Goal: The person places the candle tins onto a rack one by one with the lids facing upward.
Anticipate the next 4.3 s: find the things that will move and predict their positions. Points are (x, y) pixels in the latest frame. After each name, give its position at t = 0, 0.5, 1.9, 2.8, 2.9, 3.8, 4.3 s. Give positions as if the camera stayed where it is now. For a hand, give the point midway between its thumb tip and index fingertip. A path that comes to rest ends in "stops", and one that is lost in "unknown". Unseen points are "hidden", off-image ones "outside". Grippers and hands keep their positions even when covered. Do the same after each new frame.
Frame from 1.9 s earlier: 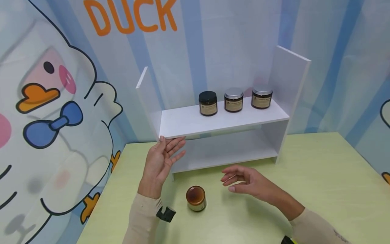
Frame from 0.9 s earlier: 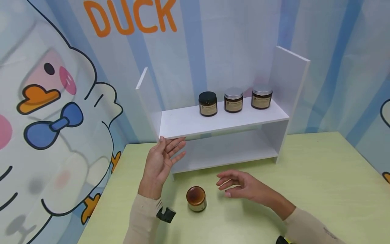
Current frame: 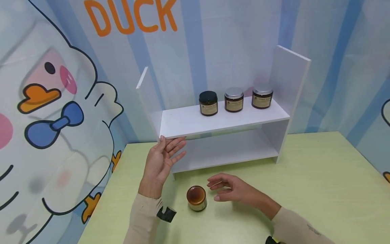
right hand: (210, 183) (206, 184) (194, 189) unknown

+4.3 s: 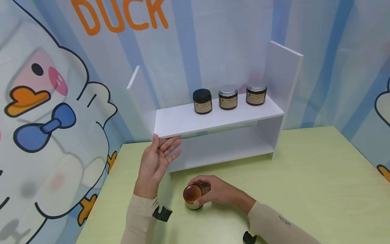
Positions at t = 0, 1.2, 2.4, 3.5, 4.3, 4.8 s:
amber candle jar with black lid: (193, 197) (194, 197) (198, 196) (205, 196) stops
right hand: (191, 188) (191, 189) (198, 187) (206, 188) (206, 188) (203, 187)

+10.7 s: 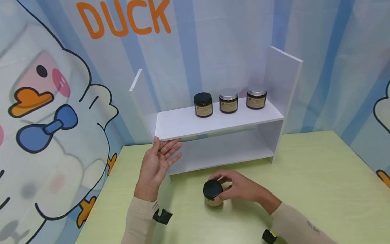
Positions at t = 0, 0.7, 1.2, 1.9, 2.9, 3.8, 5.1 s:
amber candle jar with black lid: (213, 192) (214, 184) (211, 171) (204, 154) (194, 133) (186, 117) (178, 107)
right hand: (210, 185) (211, 176) (208, 163) (202, 147) (192, 127) (185, 111) (176, 104)

